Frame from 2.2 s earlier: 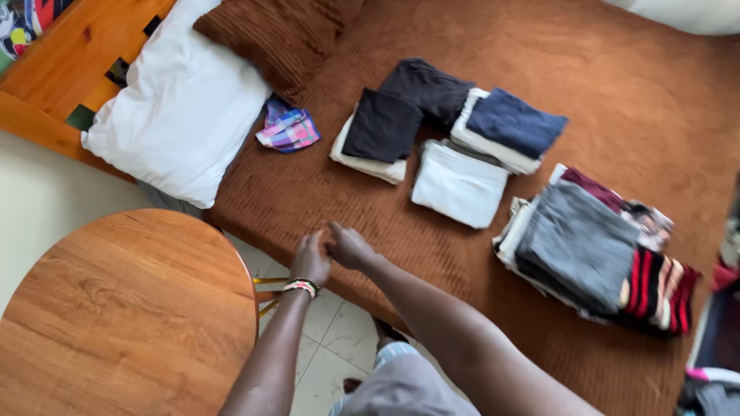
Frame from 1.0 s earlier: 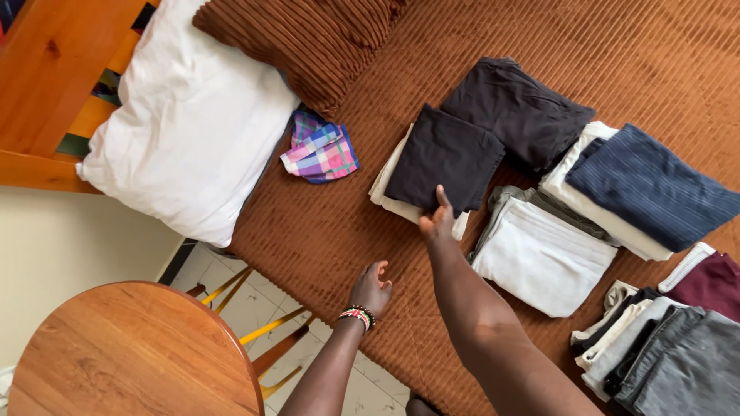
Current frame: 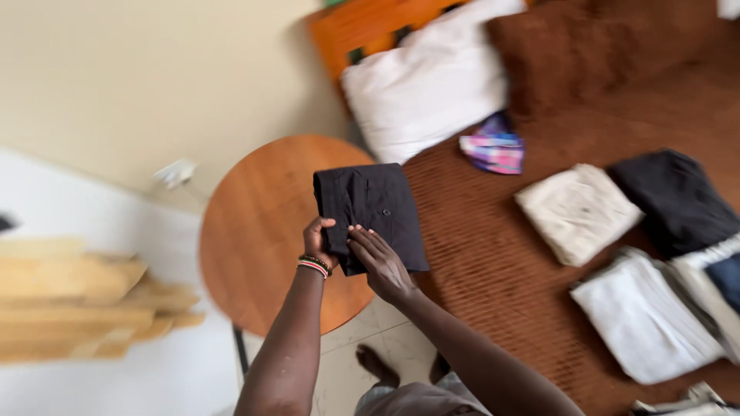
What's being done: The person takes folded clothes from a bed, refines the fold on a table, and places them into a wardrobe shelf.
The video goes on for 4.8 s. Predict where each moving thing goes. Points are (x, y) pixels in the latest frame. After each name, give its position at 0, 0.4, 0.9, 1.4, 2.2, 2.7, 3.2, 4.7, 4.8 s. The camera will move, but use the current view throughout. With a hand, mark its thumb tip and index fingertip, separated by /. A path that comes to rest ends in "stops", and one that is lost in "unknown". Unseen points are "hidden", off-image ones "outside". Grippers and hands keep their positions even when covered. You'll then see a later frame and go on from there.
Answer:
black folded shorts: (372, 214) (325, 259) (321, 254) (322, 262) (311, 266) (288, 226) (312, 251) (273, 277) (262, 282)
left hand: (331, 220)/(345, 214) (297, 276)/(289, 270) (312, 279)/(298, 252) (308, 278)/(294, 247) (302, 329)/(309, 292) (245, 204)/(240, 195) (332, 247)/(332, 226) (205, 264)/(233, 262) (210, 280)/(227, 260)
right hand: (368, 257)/(352, 238) (311, 314)/(292, 291) (300, 263)/(301, 236) (328, 231)/(332, 205) (343, 261)/(329, 242) (321, 238)/(331, 245) (331, 292)/(335, 297) (244, 263)/(238, 247) (219, 277)/(214, 260)

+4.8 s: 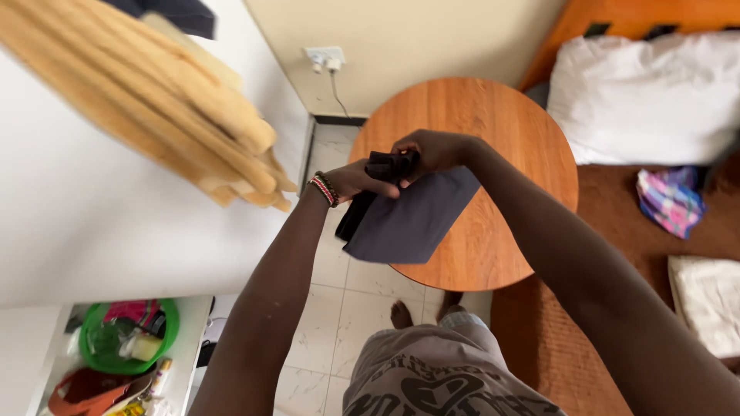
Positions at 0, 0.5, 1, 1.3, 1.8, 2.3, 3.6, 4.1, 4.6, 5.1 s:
black folded shorts: (407, 214) (344, 157) (203, 154) outside outside hidden hidden outside hidden hidden
left hand: (390, 186)/(401, 175) (288, 162)/(293, 138) (132, 171)/(135, 164) outside outside unknown
right hand: (404, 188)/(396, 169) (374, 95)/(360, 99) (201, 81)/(199, 81) outside outside unknown

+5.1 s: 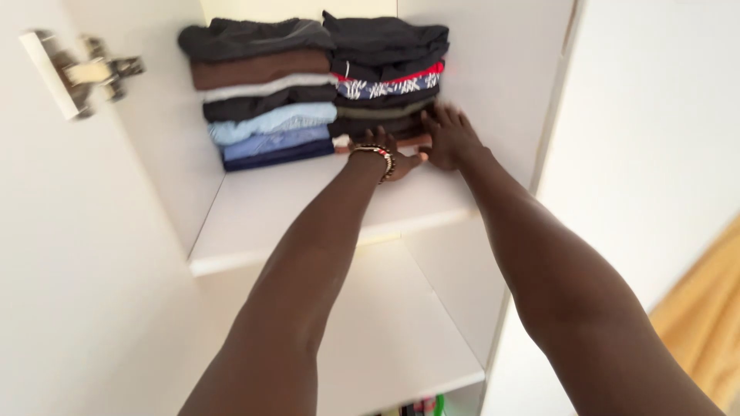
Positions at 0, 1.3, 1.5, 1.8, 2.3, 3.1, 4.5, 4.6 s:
left hand: (424, 156)/(388, 123) outside outside unknown
right hand: (416, 148)/(425, 115) outside outside unknown

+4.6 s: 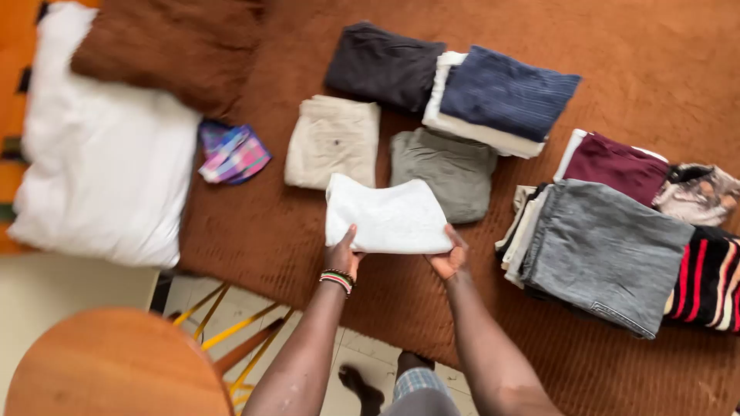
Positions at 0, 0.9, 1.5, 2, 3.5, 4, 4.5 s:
white folded garment: (386, 218) outside outside outside outside outside outside
left hand: (355, 227)/(350, 218) outside outside outside outside outside outside
right hand: (451, 224)/(435, 218) outside/(184, 408) outside outside/(189, 399) outside outside/(144, 408) outside

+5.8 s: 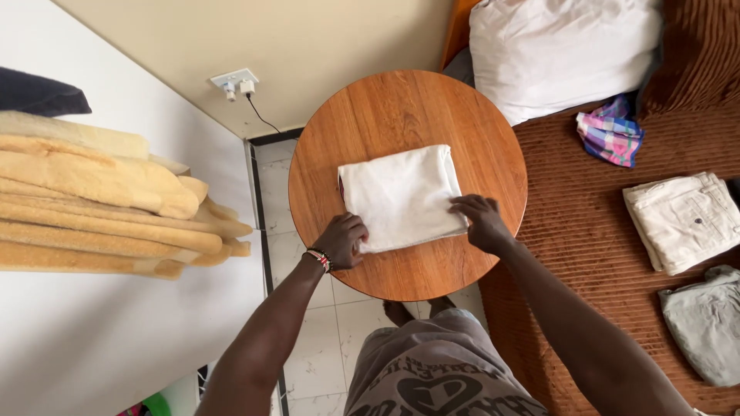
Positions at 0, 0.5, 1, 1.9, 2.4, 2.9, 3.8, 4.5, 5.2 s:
white folded garment: (401, 199) (398, 199) (398, 207) (384, 217) (397, 256) (296, 312) hidden hidden hidden
left hand: (353, 242)/(360, 233) (397, 222)/(382, 189) (369, 226)/(342, 233) (339, 232)/(324, 202) (343, 264)/(329, 254) (200, 364)/(209, 350) unknown
right hand: (470, 215)/(451, 206) (411, 199)/(430, 169) (430, 207)/(451, 215) (432, 240)/(416, 213) (439, 224)/(431, 207) (284, 229)/(289, 219) unknown

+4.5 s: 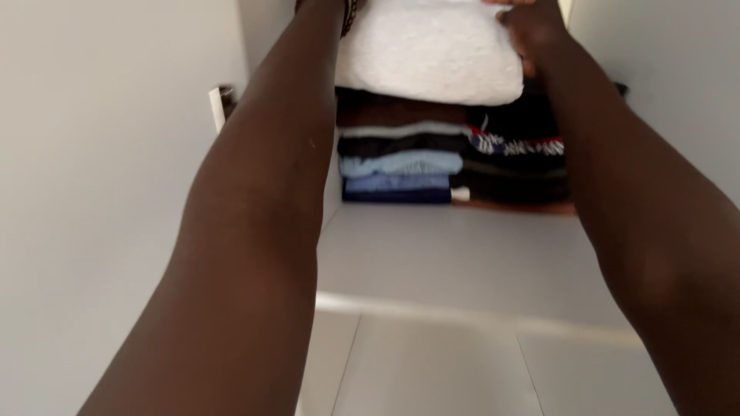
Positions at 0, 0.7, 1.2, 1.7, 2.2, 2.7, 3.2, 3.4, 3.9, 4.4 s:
white folded garment: (428, 49) (402, 42) (410, 45) (398, 44) (420, 35) hidden hidden hidden hidden hidden
right hand: (497, 22)/(487, 15) (444, 27)/(431, 26) (437, 20)/(435, 23) outside/(405, 22) (496, 44)/(510, 42) (561, 202)/(589, 167) outside outside unknown

